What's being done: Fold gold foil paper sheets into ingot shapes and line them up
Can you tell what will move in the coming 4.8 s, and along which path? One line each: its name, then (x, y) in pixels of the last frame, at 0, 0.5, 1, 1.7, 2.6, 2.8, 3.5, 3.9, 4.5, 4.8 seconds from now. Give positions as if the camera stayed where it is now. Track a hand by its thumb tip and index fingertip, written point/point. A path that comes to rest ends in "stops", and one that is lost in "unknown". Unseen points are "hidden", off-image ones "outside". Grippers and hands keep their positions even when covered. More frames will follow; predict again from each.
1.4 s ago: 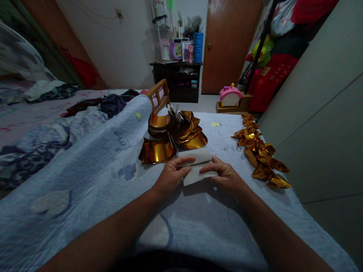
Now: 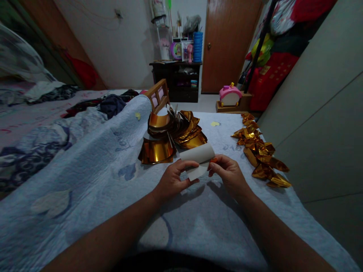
left hand: (198, 180)/(199, 166) (198, 175)/(198, 171) (195, 167)/(191, 168) (197, 168)/(188, 153) (197, 169)/(198, 164) (197, 169)/(198, 164) (192, 168)/(190, 166) (192, 169)/(188, 170) (191, 170)/(187, 172) (190, 164)/(187, 164)
right hand: (209, 164)/(210, 166) (206, 172)/(205, 170) (207, 166)/(212, 165) (207, 165)/(207, 166) (208, 165)/(208, 167) (209, 164)/(208, 166) (206, 166)/(202, 162) (204, 167)/(200, 163) (203, 168)/(199, 165) (205, 166)/(203, 165)

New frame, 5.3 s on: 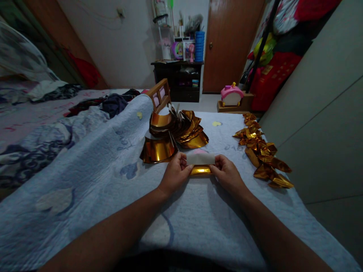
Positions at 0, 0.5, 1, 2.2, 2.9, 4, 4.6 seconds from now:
left hand: (193, 166)/(189, 162) (190, 169)/(191, 160) (194, 171)/(196, 172) (193, 175)/(197, 173) (192, 176)/(197, 173) (192, 172)/(189, 173) (196, 170)/(194, 172)
right hand: (210, 166)/(210, 163) (211, 168)/(208, 169) (210, 168)/(208, 169) (197, 173)/(203, 169) (216, 171)/(214, 163) (205, 171)/(202, 172) (206, 171)/(203, 173)

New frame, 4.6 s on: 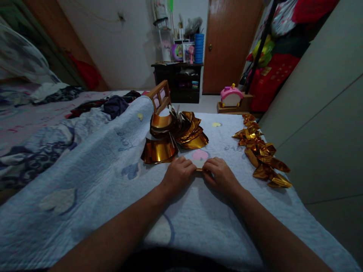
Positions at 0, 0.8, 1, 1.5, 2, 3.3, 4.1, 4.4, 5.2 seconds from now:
left hand: (196, 171)/(194, 172) (196, 170)/(199, 167) (200, 174)/(200, 175) (200, 175)/(199, 177) unknown
right hand: (206, 171)/(203, 173) (200, 170)/(202, 173) (199, 174)/(201, 174) (214, 169)/(211, 172) (207, 186)/(205, 183) (207, 177)/(207, 181) stops

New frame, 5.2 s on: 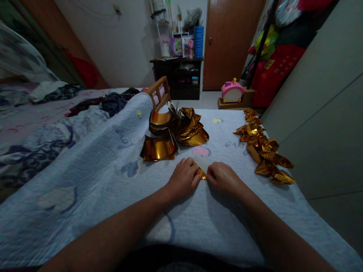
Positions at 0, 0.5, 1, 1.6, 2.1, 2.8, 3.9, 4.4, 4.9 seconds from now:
left hand: (201, 175)/(198, 177) (202, 175)/(203, 175) (203, 177)/(207, 176) (202, 177)/(206, 176) (199, 176)/(204, 174) (199, 176)/(195, 147) (198, 172)/(204, 172) (207, 179)/(211, 177) (204, 179)/(207, 176)
right hand: (208, 173)/(209, 178) (207, 173)/(208, 176) (210, 171)/(211, 171) (206, 175)/(205, 160) (210, 173)/(209, 161) (207, 174)/(205, 162) (212, 164)/(214, 147) (210, 163)/(211, 149) (213, 166)/(208, 154)

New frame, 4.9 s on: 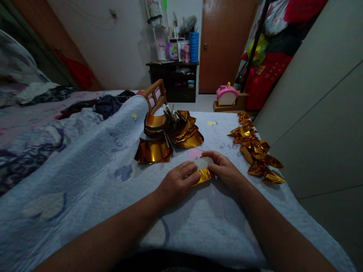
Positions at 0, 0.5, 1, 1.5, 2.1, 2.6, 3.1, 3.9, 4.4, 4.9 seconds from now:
gold foil paper sheet with white back: (202, 170) (202, 170) (203, 172) (200, 171) (198, 173) (197, 172) (197, 172) stops
left hand: (199, 180)/(202, 178) (197, 184)/(204, 182) (200, 186)/(207, 183) (201, 185)/(202, 186) (197, 185)/(197, 186) (196, 187)/(197, 185) (196, 183)/(194, 186) (193, 181)/(191, 185) (192, 182)/(190, 184) (191, 182)/(191, 180)
right hand: (207, 168)/(203, 156) (204, 166)/(204, 155) (205, 167)/(203, 156) (205, 167)/(203, 162) (206, 182)/(202, 183) (201, 184)/(200, 187) (199, 183)/(200, 187) (201, 179)/(200, 181) stops

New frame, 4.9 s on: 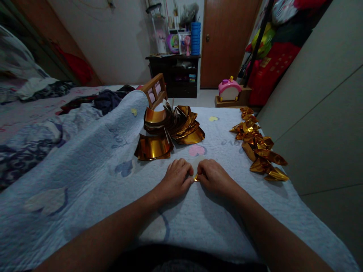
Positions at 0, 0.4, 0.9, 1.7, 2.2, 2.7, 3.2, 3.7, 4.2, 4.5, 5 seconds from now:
left hand: (192, 178)/(192, 177) (193, 176)/(192, 176) (196, 177)/(192, 176) (193, 177)/(192, 173) (192, 177)/(192, 172) (192, 177)/(192, 172) (192, 178)/(195, 166) (195, 179)/(198, 163) (195, 180)/(200, 162) (195, 180)/(200, 161) (196, 178)/(199, 155)
right hand: (202, 174)/(200, 176) (200, 174)/(199, 177) (199, 174)/(198, 177) (197, 176)/(197, 174) (202, 178)/(191, 169) (207, 178)/(192, 169) (210, 162)/(211, 163) (206, 166)/(207, 163) (207, 162)/(206, 162) (205, 163)/(206, 162) (202, 166)/(201, 167)

